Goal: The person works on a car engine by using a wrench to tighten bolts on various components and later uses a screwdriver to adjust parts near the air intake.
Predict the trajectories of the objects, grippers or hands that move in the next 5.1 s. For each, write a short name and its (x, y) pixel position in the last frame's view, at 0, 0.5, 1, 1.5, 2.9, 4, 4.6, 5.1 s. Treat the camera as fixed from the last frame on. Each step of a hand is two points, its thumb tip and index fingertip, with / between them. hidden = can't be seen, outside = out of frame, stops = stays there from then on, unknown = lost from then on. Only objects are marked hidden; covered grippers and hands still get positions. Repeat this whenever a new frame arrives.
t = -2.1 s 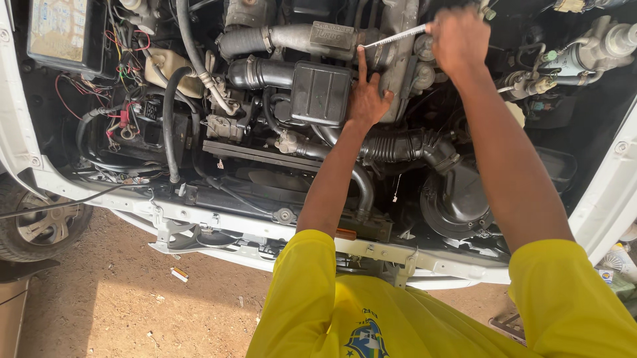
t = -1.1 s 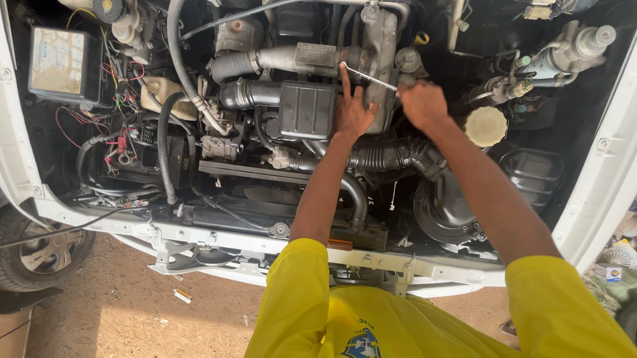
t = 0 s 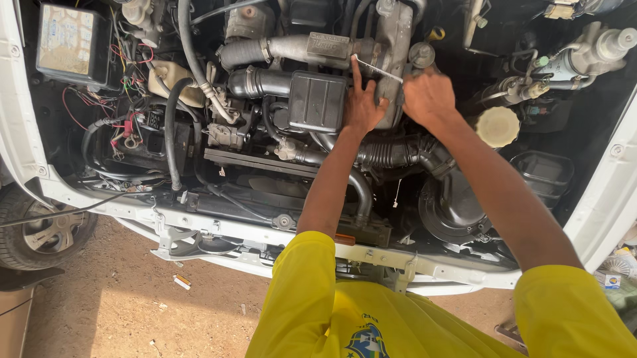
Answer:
silver wrench: (388, 75) (397, 54) (382, 61) (389, 77) (309, 170) (258, 69) (258, 62) (251, 60)
left hand: (381, 100)/(373, 91) (378, 100)/(372, 88) (381, 101)/(372, 91) (383, 97)/(375, 81) (301, 201)/(299, 182) (272, 117)/(266, 100) (268, 117)/(258, 101) (274, 120)/(260, 96)
right hand: (409, 98)/(412, 89) (420, 62)/(425, 55) (398, 75)/(399, 70) (409, 95)/(413, 89) (334, 169)/(331, 166) (277, 57)/(272, 58) (272, 52)/(268, 48) (254, 41)/(262, 33)

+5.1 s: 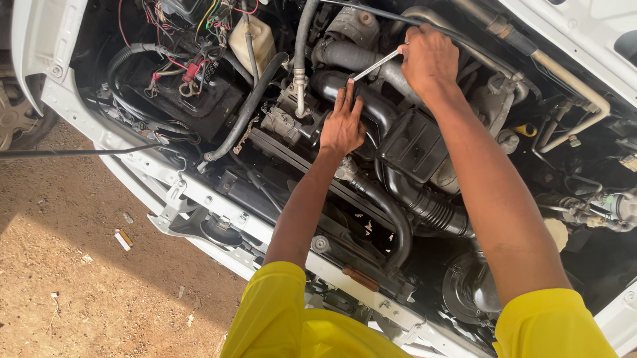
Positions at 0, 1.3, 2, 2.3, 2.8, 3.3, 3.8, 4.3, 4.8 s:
silver wrench: (382, 62) (392, 90) (388, 86) (391, 75) (388, 96) (381, 196) (364, 304) (248, 302) (63, 194)
left hand: (358, 125)/(357, 96) (358, 131)/(358, 98) (361, 132)/(357, 100) (364, 132)/(352, 114) (359, 137)/(346, 131) (366, 191)/(363, 176) (390, 301)/(396, 299) (235, 326)/(246, 320) (67, 214)/(82, 212)
right hand: (400, 47)/(411, 44) (422, 101)/(416, 94) (421, 100)/(418, 92) (418, 70)/(419, 70) (415, 110)/(413, 107) (403, 228)/(404, 226) (350, 315)/(353, 309) (248, 314)/(248, 310) (95, 274)/(101, 264)

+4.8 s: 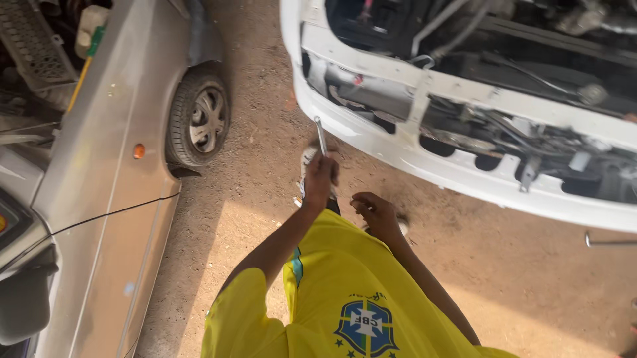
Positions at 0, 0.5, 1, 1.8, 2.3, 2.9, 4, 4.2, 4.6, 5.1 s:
silver wrench: (322, 142) (89, 37) (103, 19) (110, 29) (201, 100) (358, 224) outside outside outside outside
long yellow screwdriver with green handle: (82, 78) (82, 78) (78, 53) (91, 53) (143, 10) (375, 170) (575, 159) (593, 145) (632, 81) outside
left hand: (330, 158)/(338, 155) (129, 63)/(126, 69) (149, 55)/(144, 62) (152, 66)/(142, 68) (229, 70)/(233, 67) (357, 215)/(368, 216) outside outside outside outside
right hand: (358, 208)/(356, 201) (360, 161)/(358, 158) (354, 169)/(354, 167) (343, 182)/(345, 182) (338, 176)/(336, 176) (380, 214)/(370, 205) (522, 200)/(530, 193) (538, 189)/(546, 181) (561, 143)/(566, 136) (570, 127)/(576, 118)

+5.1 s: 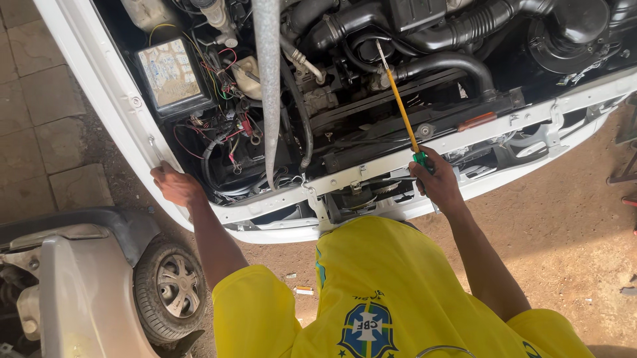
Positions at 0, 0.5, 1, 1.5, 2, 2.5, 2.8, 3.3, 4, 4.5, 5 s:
long yellow screwdriver with green handle: (404, 114) (414, 121) (425, 123) (454, 91) (446, 59) (438, 35) (427, 38) (419, 35) (415, 35) (409, 41) (403, 36)
left hand: (172, 173)/(166, 167) (170, 173)/(165, 169) (189, 167)/(185, 161) (251, 215)/(233, 229) (376, 128)/(379, 122) (384, 71)/(380, 67) (383, 75)/(385, 67) (374, 80)/(383, 71) (375, 82)/(383, 72) (382, 78)/(386, 71) (400, 61)/(392, 64)
right hand: (410, 165)/(412, 150) (419, 171)/(421, 157) (431, 171)/(433, 158) (485, 118)/(484, 100) (474, 62)/(472, 51) (465, 34)/(465, 20) (453, 26)/(447, 15) (434, 22)/(441, 5) (426, 22)/(435, 10) (422, 26)/(426, 23) (406, 22)/(417, 15)

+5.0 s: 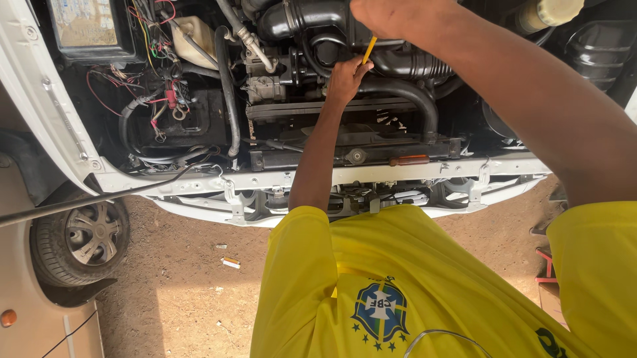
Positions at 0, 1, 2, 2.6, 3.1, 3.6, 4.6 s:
long yellow screwdriver with green handle: (371, 44) (372, 45) (373, 49) (373, 58) (396, 131) (389, 163) (338, 255)
left hand: (374, 66)/(367, 65) (369, 70)/(364, 68) (369, 71)/(366, 68) (362, 76)/(363, 71) (355, 88)/(349, 73) (350, 109)/(370, 115) (239, 250)/(252, 251)
right hand: (379, 30)/(391, 26) outside/(374, 19) outside/(389, 13) (360, 30)/(379, 48) (434, 166)/(429, 156) (411, 201)/(409, 185) (382, 252)/(377, 256)

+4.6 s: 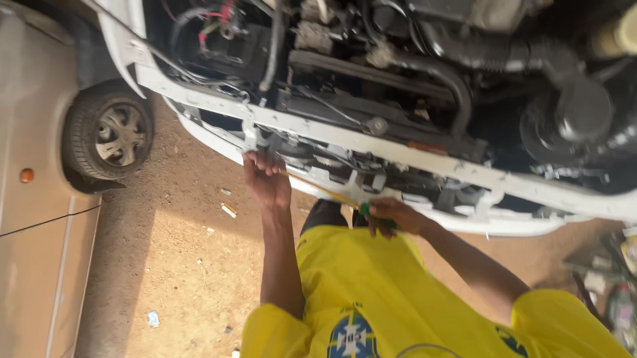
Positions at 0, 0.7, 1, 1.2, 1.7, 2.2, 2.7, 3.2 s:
long yellow screwdriver with green handle: (330, 193) (246, 206) (168, 184) (144, 168) (69, 99) outside outside outside
left hand: (246, 153)/(256, 157) (168, 179)/(179, 175) (150, 188)/(168, 176) (144, 175)/(157, 162) (70, 100)/(77, 98) outside outside outside
right hand: (371, 208)/(366, 214) (290, 232)/(295, 234) (217, 222)/(230, 219) (193, 203)/(203, 199) (109, 135)/(117, 134) (37, 51)/(51, 45) (20, 26)/(32, 28) outside/(37, 7)

